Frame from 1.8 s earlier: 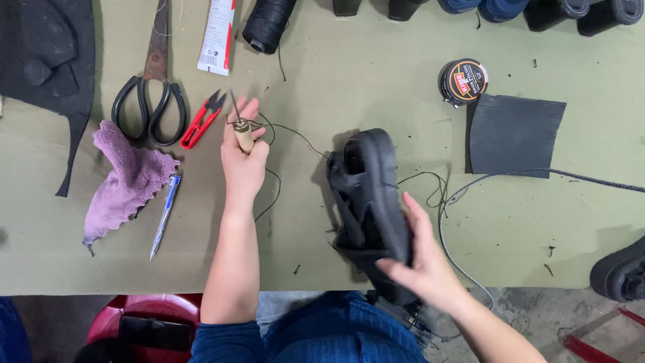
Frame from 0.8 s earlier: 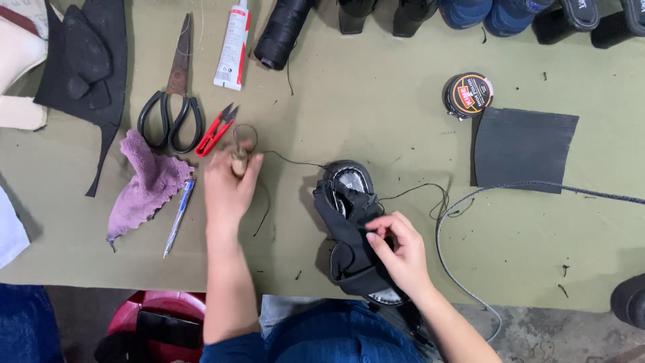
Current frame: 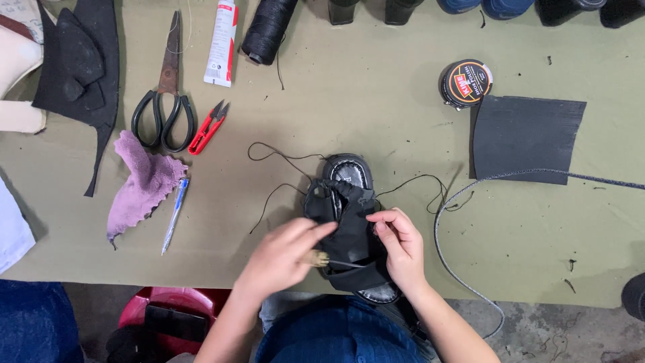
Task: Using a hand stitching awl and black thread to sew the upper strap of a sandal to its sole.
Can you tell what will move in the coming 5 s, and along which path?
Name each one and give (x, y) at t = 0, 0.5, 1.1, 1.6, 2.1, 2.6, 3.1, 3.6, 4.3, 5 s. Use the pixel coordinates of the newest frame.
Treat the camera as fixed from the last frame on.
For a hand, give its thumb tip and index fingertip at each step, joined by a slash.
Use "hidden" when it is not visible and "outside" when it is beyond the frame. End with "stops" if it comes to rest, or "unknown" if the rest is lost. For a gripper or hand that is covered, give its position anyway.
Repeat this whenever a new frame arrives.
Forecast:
black sandal: (355, 228) (352, 230) (351, 230) (353, 231) (355, 231) (357, 230) (365, 225) (364, 225) (365, 225) (340, 217)
wooden-handled stitching awl: (321, 259) (99, 258) (274, 256) (342, 264) (321, 260) (301, 244) (335, 223) (337, 220) (347, 217) (323, 224)
length of black thread: (274, 154) (230, 180) (244, 177) stops
left hand: (306, 252)/(330, 227) (155, 242)/(115, 209) (266, 257)/(299, 237) (329, 255)/(360, 228) (312, 253)/(327, 246) (308, 258)/(300, 223) (326, 234)/(333, 210) (327, 229)/(337, 205) (336, 224)/(342, 201) (315, 240)/(321, 208)
right hand: (380, 222)/(369, 221) (368, 229)/(357, 212) (361, 231)/(347, 210) (361, 225)/(361, 226) (375, 224)/(383, 218) (381, 211)/(392, 197) (386, 211)/(392, 198) (384, 211)/(391, 198) (387, 210)/(390, 195) (355, 264)/(357, 234)

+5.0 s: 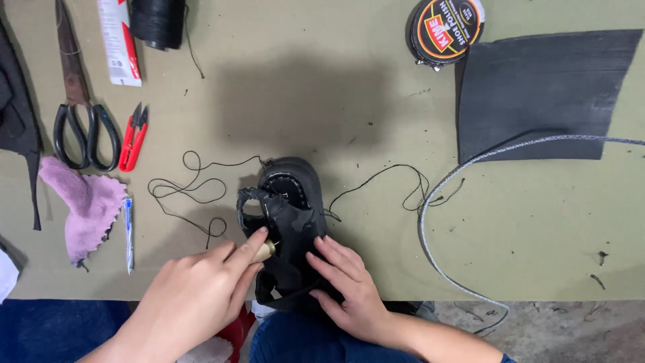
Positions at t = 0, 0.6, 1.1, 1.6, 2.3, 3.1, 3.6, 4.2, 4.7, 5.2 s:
black sandal: (290, 234) (291, 230) (291, 225) (287, 280) (288, 288) (307, 252) stops
wooden-handled stitching awl: (265, 250) (270, 247) (259, 239) (242, 301) (241, 302) (277, 271) stops
left hand: (255, 271)/(262, 230) (257, 268)/(265, 227) (248, 253)/(265, 223) (242, 311)/(250, 295) (235, 318)/(240, 286) (271, 294)/(272, 253) (274, 282)/(273, 253) (275, 288)/(273, 257) (277, 283)/(277, 249) (278, 285)/(275, 260)
right hand: (312, 288)/(310, 255) (317, 285)/(311, 256) (326, 281)/(312, 264) (300, 332)/(287, 253) (308, 289)/(314, 251) (319, 348)/(296, 288) (323, 318)/(295, 290) (318, 327)/(294, 287) (321, 319)/(293, 290) (320, 318)/(293, 288)

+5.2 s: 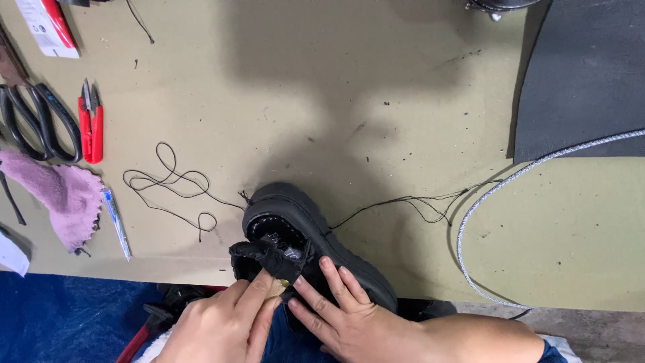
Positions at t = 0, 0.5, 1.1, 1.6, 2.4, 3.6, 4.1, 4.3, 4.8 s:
black sandal: (304, 252) (303, 253) (256, 322) (266, 319) (286, 314) (305, 308) (298, 308) (296, 287) (280, 277)
wooden-handled stitching awl: (276, 287) (273, 285) (225, 314) (228, 316) (228, 325) (240, 309) (217, 347) (197, 343) (234, 296)
left hand: (272, 302)/(269, 272) (269, 300)/(268, 270) (234, 316)/(240, 296) (237, 317)/(237, 300) (224, 348)/(236, 314) (228, 319)/(254, 303) outside/(221, 332) outside/(209, 351) (221, 312)/(252, 295)
right hand: (322, 332)/(290, 305) (329, 333)/(289, 308) outside outside/(266, 266) (290, 353)/(279, 278) (318, 345)/(297, 286) (316, 331)/(290, 281) (334, 267)/(328, 236) (269, 292)/(311, 250)

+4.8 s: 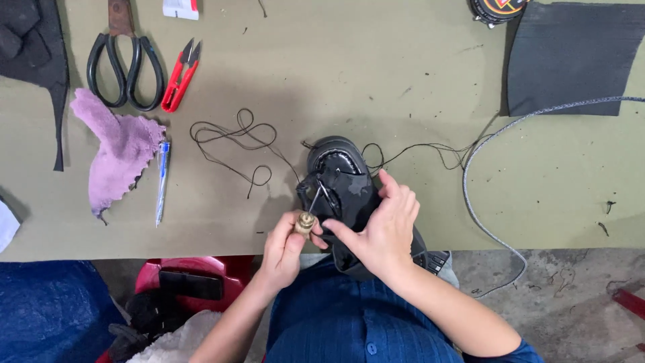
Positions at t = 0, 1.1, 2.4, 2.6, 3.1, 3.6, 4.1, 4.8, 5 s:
black sandal: (348, 205) (364, 213) (362, 208) (361, 209) (356, 204) (351, 202) (353, 203) stops
wooden-handled stitching awl: (306, 222) (308, 241) (340, 217) (329, 224) (327, 230) (331, 229) (333, 229) (339, 225) (342, 221)
left hand: (299, 231)/(317, 226) (308, 255)/(300, 232) (340, 230)/(318, 228) (330, 237)/(308, 235) (328, 241)/(307, 236) (332, 240)/(313, 238) (336, 241)/(315, 238) (342, 235)/(323, 232) (345, 231)/(325, 231)
right hand: (331, 226)/(381, 173) (384, 200)/(389, 182) (388, 249)/(387, 213) (392, 247)/(382, 218) (398, 231)/(378, 221) stops

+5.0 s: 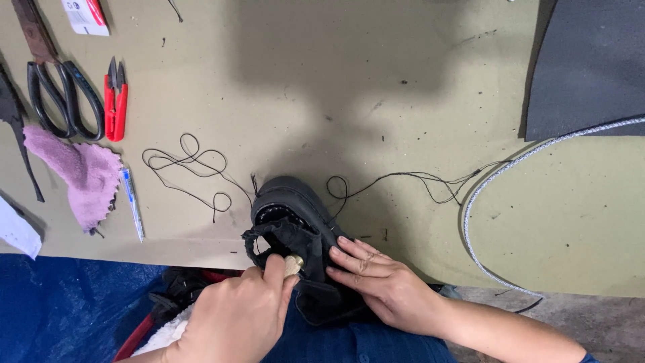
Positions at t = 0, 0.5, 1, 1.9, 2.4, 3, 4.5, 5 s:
black sandal: (305, 249) (306, 250) (317, 268) (281, 286) (295, 256) (292, 264) (307, 253) (304, 242)
wooden-handled stitching awl: (292, 265) (299, 256) (276, 260) (239, 250) (241, 224) (243, 234) (259, 230) (281, 235)
length of black thread: (405, 173) (405, 173) (405, 173) (404, 233) (378, 157) (355, 182) (358, 173) (369, 160)
left hand: (293, 279)/(270, 278) (298, 270)/(278, 274) (270, 274)/(271, 255) (239, 261)/(244, 247) (247, 236)/(244, 219) (243, 236)/(238, 223) (267, 233)/(256, 221) (289, 240)/(279, 227)
right hand: (356, 282)/(328, 271) (354, 283)/(326, 272) (419, 299)/(392, 283) (381, 278)/(375, 282) (403, 222)/(372, 220) (303, 248)/(302, 234) (320, 245)/(315, 235) (329, 243)/(306, 242)

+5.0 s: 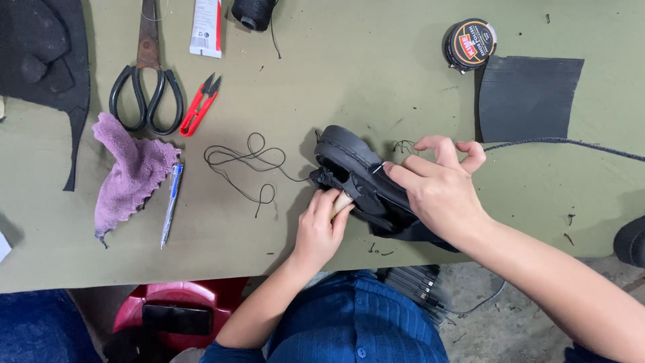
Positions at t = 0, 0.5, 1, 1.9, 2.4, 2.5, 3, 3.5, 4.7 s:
black sandal: (375, 190) (380, 184) (391, 191) (382, 194) (383, 191) (382, 190) (381, 193) (381, 196) (386, 188)
wooden-handled stitching awl: (342, 202) (348, 199) (353, 206) (350, 221) (343, 226) (344, 226) (340, 235) (341, 236) (336, 238)
length of black thread: (400, 149) (395, 154) (398, 160) (391, 166) (390, 164) (388, 165) (382, 168) (380, 170) hidden
left hand: (348, 205)/(341, 195) (357, 206)/(348, 190) (350, 204)/(361, 218) (345, 222)/(359, 234) (340, 228)/(351, 240) (339, 228)/(350, 240) (334, 229)/(350, 247) (333, 232)/(349, 250) (330, 243)/(344, 255)
right hand: (410, 169)/(391, 174) (391, 189)/(396, 164) (382, 198)/(391, 169) (380, 195)/(389, 178) (381, 194)/(389, 176) (381, 194)/(388, 175) (378, 196)/(384, 176) (380, 199)/(380, 177) (386, 180)/(378, 153)

